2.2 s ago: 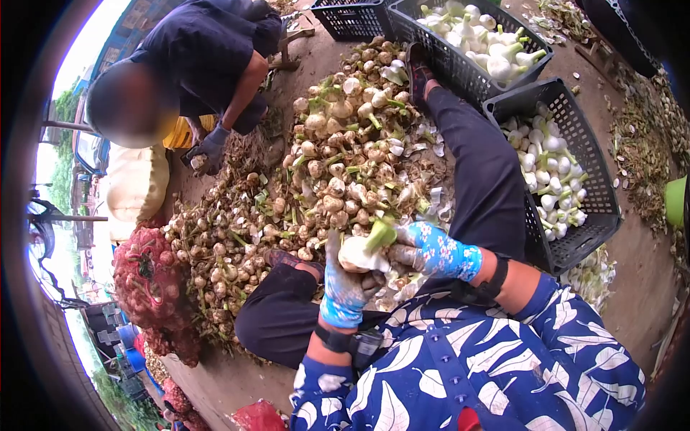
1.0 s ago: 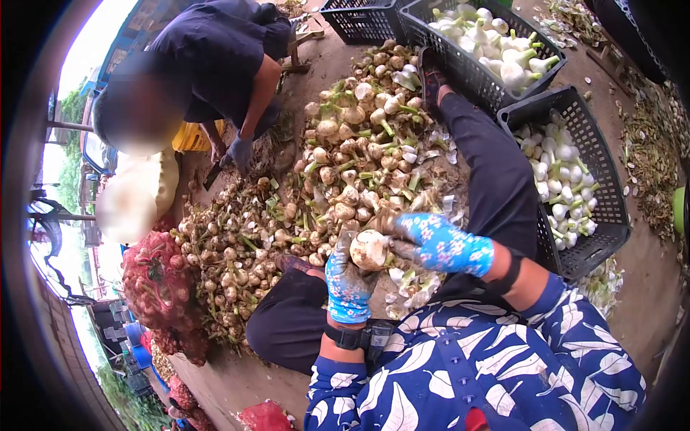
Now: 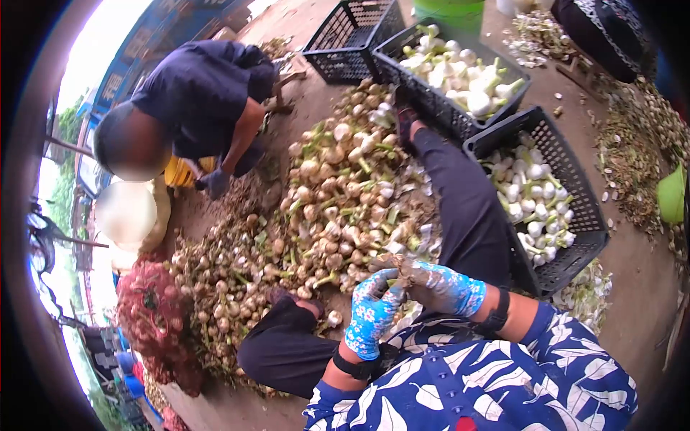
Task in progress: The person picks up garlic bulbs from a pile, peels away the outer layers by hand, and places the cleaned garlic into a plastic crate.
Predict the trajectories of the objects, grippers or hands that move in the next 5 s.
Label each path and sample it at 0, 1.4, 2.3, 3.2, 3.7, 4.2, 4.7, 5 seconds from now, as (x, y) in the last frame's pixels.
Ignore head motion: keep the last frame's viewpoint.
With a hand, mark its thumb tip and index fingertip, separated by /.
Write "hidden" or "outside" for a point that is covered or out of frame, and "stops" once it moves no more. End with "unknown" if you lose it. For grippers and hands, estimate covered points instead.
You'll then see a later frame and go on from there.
garlic bulb with green stem: hidden (337, 276) (359, 295) (311, 263) hidden hidden hidden hidden
garlic bulb with green stem: hidden hidden hidden hidden hidden (361, 257) (366, 293) (366, 293)
left hand: (402, 283)/(400, 275) (332, 279)/(330, 255) (342, 278)/(362, 267) (284, 263)/(299, 257) (328, 231)/(318, 218) (378, 269)/(350, 243) (374, 308)/(365, 273) (368, 284)/(354, 278)
right hand: (405, 270)/(387, 277) (356, 287)/(352, 265) (380, 297)/(371, 299) (443, 273)/(437, 286) (361, 224)/(357, 219) (363, 250)/(367, 248) (388, 284)/(381, 285) (375, 300)/(381, 305)

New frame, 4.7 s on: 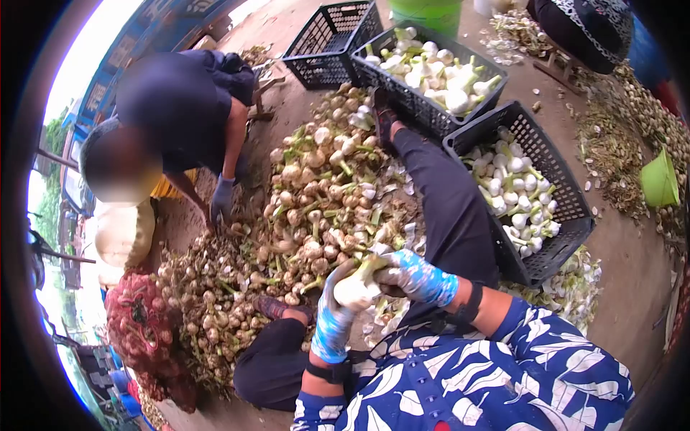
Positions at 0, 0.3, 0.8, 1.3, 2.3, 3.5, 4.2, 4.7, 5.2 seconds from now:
garlic bulb with green stem: (354, 290) (354, 290) (301, 293) (344, 255) hidden hidden hidden hidden hidden
garlic bulb with green stem: hidden hidden hidden hidden (308, 241) (359, 293) (316, 284) (329, 273) (350, 268)
left hand: (363, 304)/(351, 269) (355, 281)/(340, 276) (270, 292)/(286, 280) (320, 254)/(327, 252) (316, 242)/(299, 234) (352, 283)/(347, 279) (285, 284)/(303, 269) (306, 274)/(316, 266) (325, 270)/(325, 266)
right hand: (376, 279)/(369, 281) (364, 297)/(370, 302) (411, 324)/(391, 311) (359, 263)/(356, 240) (364, 244)/(356, 242) (379, 310)/(367, 305) (381, 281)/(374, 256) (386, 273)/(381, 258) (385, 223)/(383, 213)

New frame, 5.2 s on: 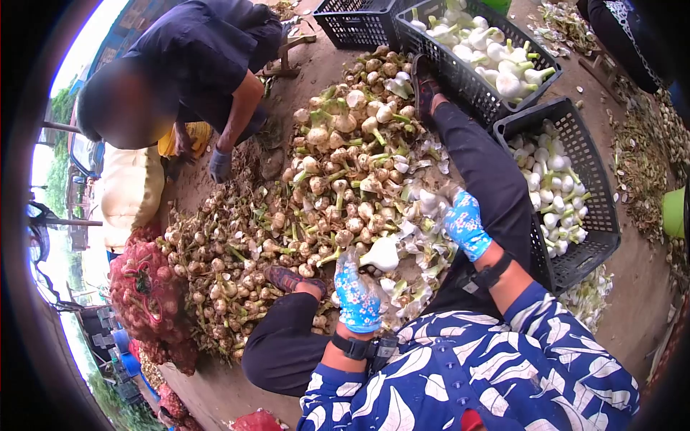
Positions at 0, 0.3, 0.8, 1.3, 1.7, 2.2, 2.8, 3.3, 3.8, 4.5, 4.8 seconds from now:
garlic bulb with green stem: (383, 254) (394, 221) hidden hidden hidden hidden hidden hidden hidden hidden hidden
garlic bulb with green stem: hidden hidden hidden (395, 255) (393, 277) (393, 296) (395, 295) (397, 283) (398, 283) (307, 265) (380, 260)
left hand: (354, 255)/(354, 249) (357, 207)/(364, 205) (386, 192)/(363, 177) (403, 276)/(383, 231) (398, 300)/(391, 259) (384, 296)/(390, 265) (377, 281)/(379, 278) (392, 285)/(388, 269) (399, 280)/(387, 266) (285, 274)/(299, 257) (375, 255)/(378, 246)
right hand: (428, 210)/(426, 198) (425, 258)/(415, 236) (429, 234)/(422, 221) (395, 252)/(406, 246) (401, 275)/(408, 277) (427, 288)/(414, 293) (438, 265)/(437, 254) (402, 292)/(408, 282) (405, 288)/(409, 284) (458, 343)/(452, 344) (410, 278)/(394, 252)

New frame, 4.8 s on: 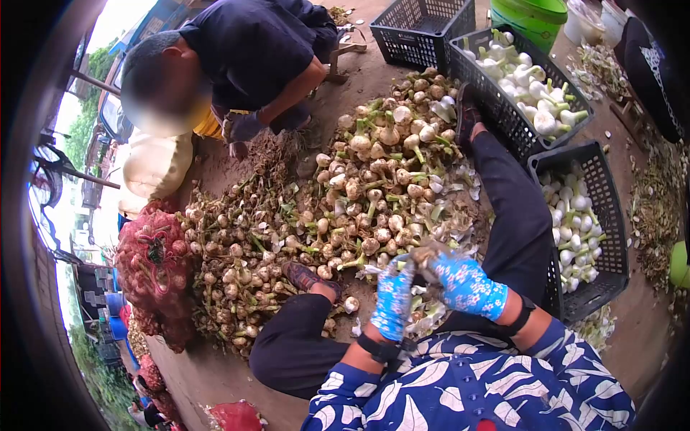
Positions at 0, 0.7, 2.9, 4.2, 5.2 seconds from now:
garlic bulb with green stem: hidden (367, 250) (403, 293) (421, 286) (415, 311)
left hand: (411, 262)/(413, 255) (378, 249)/(367, 248) (388, 292)/(392, 283) (411, 298)/(416, 291) (395, 300)/(404, 289)
right hand: (439, 289)/(429, 262) (435, 261)/(428, 249) (497, 323)/(481, 303) (441, 298)/(442, 282) (435, 317)/(422, 290)

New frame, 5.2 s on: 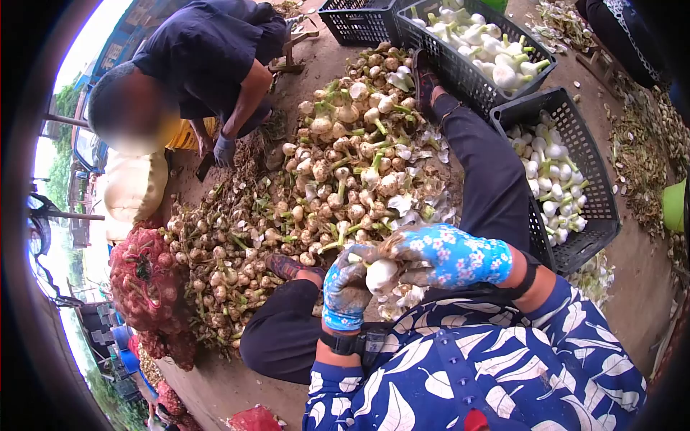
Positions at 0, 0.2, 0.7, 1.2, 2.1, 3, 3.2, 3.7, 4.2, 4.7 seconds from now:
garlic bulb with green stem: (382, 275) (382, 266) (391, 269) (384, 278) (378, 269) (369, 259) (379, 261) (375, 239) (375, 235) (384, 243)
left hand: (359, 266)/(368, 254) (364, 249)/(375, 244) (381, 261)/(381, 254) (368, 268)/(367, 262) (361, 249)/(373, 241) (370, 250)/(375, 236) (373, 254)/(367, 235) (358, 244)/(365, 230) (362, 241)/(371, 229) (369, 248)/(380, 238)
right hand: (403, 278)/(384, 251) (395, 276)/(388, 248) (408, 261)/(411, 261) (404, 273)/(398, 283) (398, 270)/(393, 251) (394, 261)/(398, 249) (406, 261)/(407, 253) (403, 226)/(397, 234) (406, 253)/(403, 244) (410, 247)/(410, 241)

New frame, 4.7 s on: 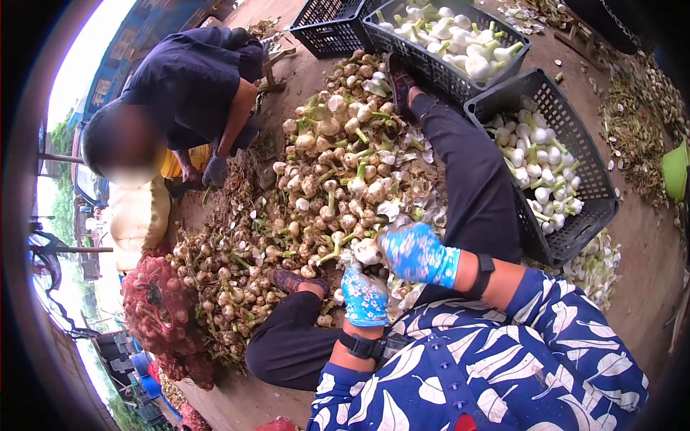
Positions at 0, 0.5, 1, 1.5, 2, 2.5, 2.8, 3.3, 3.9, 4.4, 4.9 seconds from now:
garlic bulb with green stem: (368, 251) (372, 241) (392, 229) hidden hidden hidden hidden hidden hidden hidden hidden
garlic bulb with green stem: (357, 186) (357, 186) (357, 186) (364, 209) (372, 237) (391, 255) (396, 260) (393, 243) (366, 252) (373, 248) (380, 255)
left hand: (356, 257)/(367, 246) (361, 246)/(370, 237) (380, 223)/(390, 208) (377, 200)/(385, 184) (372, 236)/(354, 218) (396, 275)/(366, 236) (400, 278)/(373, 238) (364, 247)/(367, 245) (347, 258)/(335, 250) (374, 259)/(378, 247) (377, 257)/(382, 247)
right hand: (390, 253)/(390, 247) (396, 260)/(396, 253) (410, 222)/(409, 218) (407, 212)/(403, 210) (380, 223)/(390, 218) (398, 242)/(398, 250) (401, 246)/(401, 251) (392, 261)/(386, 259) (431, 259)/(426, 230) (395, 260)/(400, 254) (399, 262)/(402, 253)

